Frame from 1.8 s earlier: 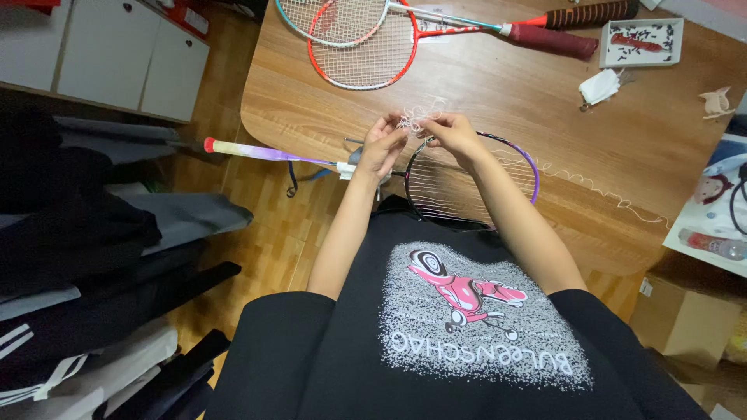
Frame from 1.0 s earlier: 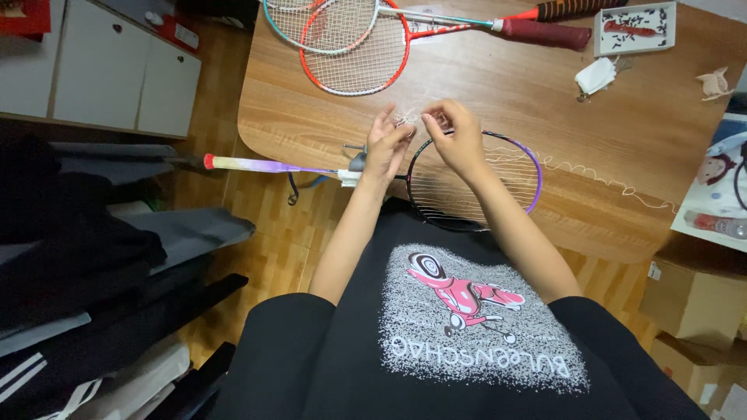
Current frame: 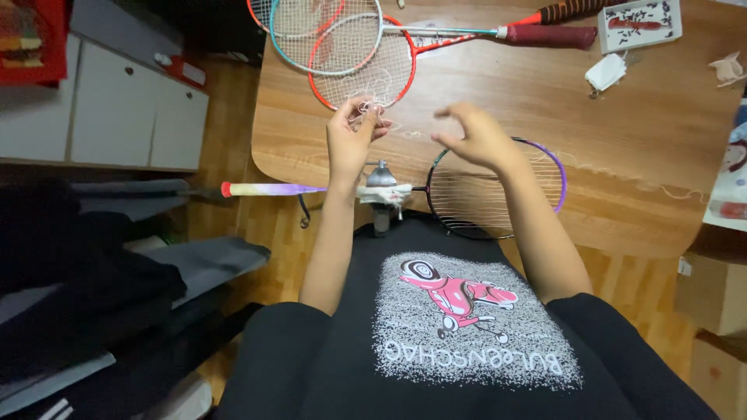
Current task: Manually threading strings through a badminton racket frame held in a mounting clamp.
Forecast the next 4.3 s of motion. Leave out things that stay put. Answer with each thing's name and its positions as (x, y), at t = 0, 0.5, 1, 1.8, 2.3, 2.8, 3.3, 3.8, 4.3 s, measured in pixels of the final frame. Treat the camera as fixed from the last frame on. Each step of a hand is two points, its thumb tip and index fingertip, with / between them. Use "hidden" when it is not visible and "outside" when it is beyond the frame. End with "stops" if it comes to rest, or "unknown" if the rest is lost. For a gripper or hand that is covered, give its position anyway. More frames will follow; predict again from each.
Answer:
tangled white racket string: (369, 107) (368, 119) (368, 124) (433, 139) (428, 141) (430, 142) (430, 145) (435, 129) (435, 155)
left hand: (373, 109)/(372, 99) (366, 120)/(366, 117) (365, 126)/(362, 126) (428, 141)/(432, 137) (427, 150)/(425, 152) (424, 160)/(419, 163) (418, 181)/(414, 178) (410, 137)/(414, 136) (433, 154)/(434, 151)
right hand: (439, 138)/(440, 118) (436, 141)/(436, 145) (428, 155)/(426, 143) (439, 140)/(438, 157) (442, 141)/(439, 156) (446, 136)/(442, 152) (452, 132)/(447, 148) (448, 135)/(445, 150) (443, 150)/(441, 161)

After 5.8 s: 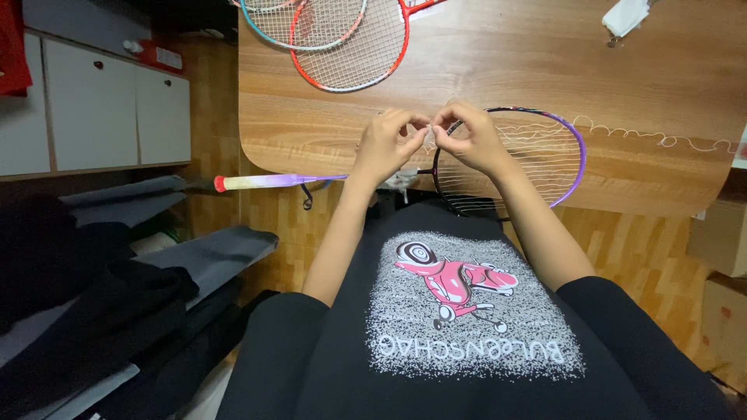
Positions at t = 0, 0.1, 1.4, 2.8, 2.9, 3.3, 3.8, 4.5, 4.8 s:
tangled white racket string: (431, 132) (429, 131) (425, 101) (434, 115) (435, 115) (437, 120) (435, 118) stops
left hand: (423, 134)/(427, 124) (422, 132)/(428, 117) (423, 113)/(417, 107) (428, 125)/(430, 123) (428, 126)/(429, 123) (432, 130)/(431, 126) stops

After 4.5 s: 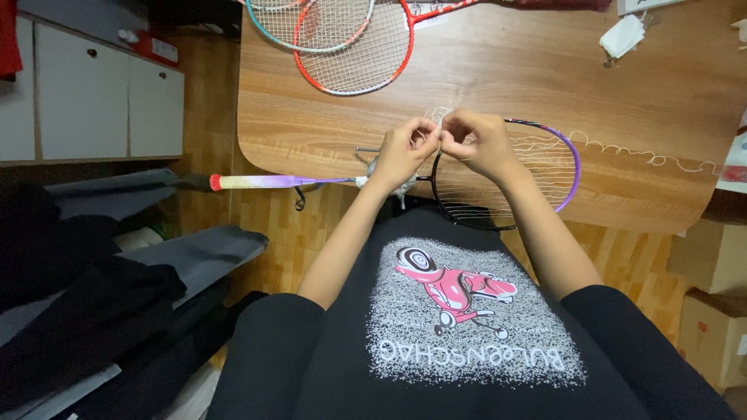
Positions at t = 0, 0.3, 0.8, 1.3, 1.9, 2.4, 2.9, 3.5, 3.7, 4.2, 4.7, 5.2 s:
tangled white racket string: (440, 120) (439, 120) (438, 125) (437, 126) (436, 123) (442, 119) (445, 124) (446, 125) (447, 120) (446, 116) (442, 116) (423, 112)

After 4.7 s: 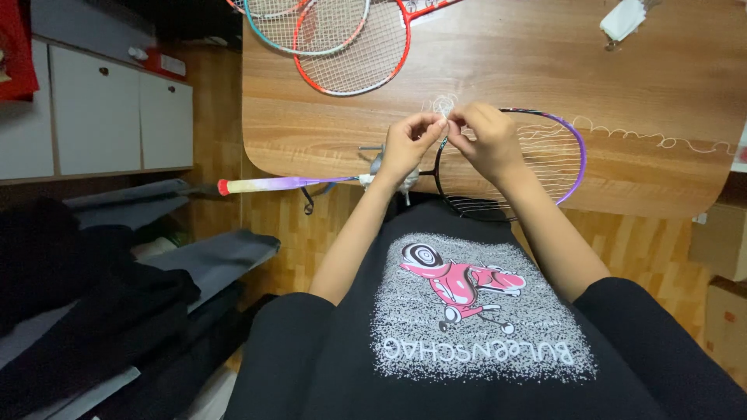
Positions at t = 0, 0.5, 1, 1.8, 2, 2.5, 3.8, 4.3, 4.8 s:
tangled white racket string: (445, 108) (425, 106) (430, 106) (438, 108) (441, 112) (438, 108) (441, 110) (444, 117) (449, 104)
left hand: (446, 123)/(446, 119) (433, 125)/(431, 121) (433, 126)/(431, 122) (438, 126)/(437, 123) (443, 121)/(445, 121) (443, 127)/(438, 122) (444, 126)/(441, 125) (438, 132)/(438, 130) (449, 122)/(448, 120)
right hand: (453, 118)/(450, 119) (437, 115)/(437, 117) (437, 117)/(436, 116) (441, 119)/(443, 122) (445, 119)/(445, 123) (444, 122)/(445, 122) (446, 123)/(448, 118) (453, 120)/(456, 118) (455, 118)/(456, 115)

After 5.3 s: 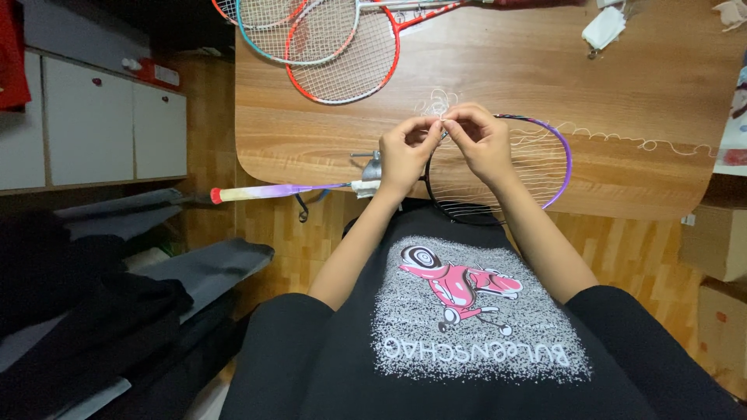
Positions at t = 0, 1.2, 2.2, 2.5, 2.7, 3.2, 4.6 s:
tangled white racket string: (440, 104) (434, 132) (431, 133) (437, 118) (437, 121) (412, 114) (226, 155)
left hand: (440, 127)/(437, 122) (433, 140)/(431, 138) (425, 133)/(419, 131) (415, 131)/(412, 127) (413, 126)/(413, 122) (399, 123)/(401, 122) (197, 109)/(187, 107)
right hand: (446, 121)/(446, 120) (442, 137)/(441, 144) (444, 138)/(437, 139) (471, 126)/(470, 137) (466, 147)/(465, 158) (481, 117)/(487, 128) (422, 131)/(433, 138)

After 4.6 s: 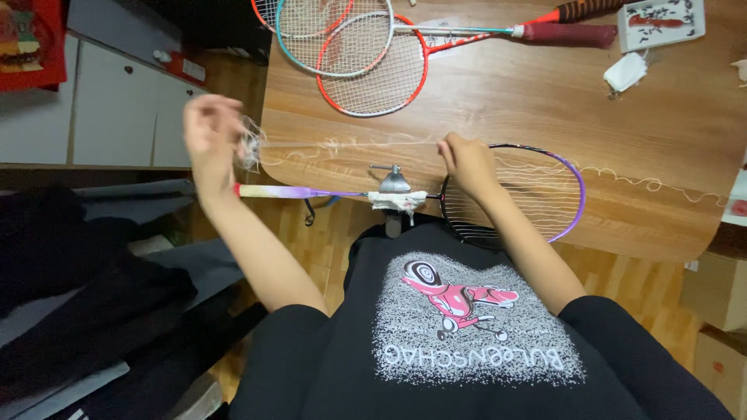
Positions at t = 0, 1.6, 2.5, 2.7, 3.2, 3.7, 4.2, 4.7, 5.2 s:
tangled white racket string: (250, 146) (82, 173) (391, 136) (397, 120) (396, 124) (368, 120) (372, 120) (389, 110) (394, 104)
right hand: (439, 146)/(448, 153) (454, 144)/(462, 146) (393, 128)/(384, 125) (389, 108)/(390, 96) (398, 118)/(402, 103) (399, 124)/(392, 103) (392, 120)/(391, 105) (391, 114)/(398, 95) (388, 107)/(393, 80)

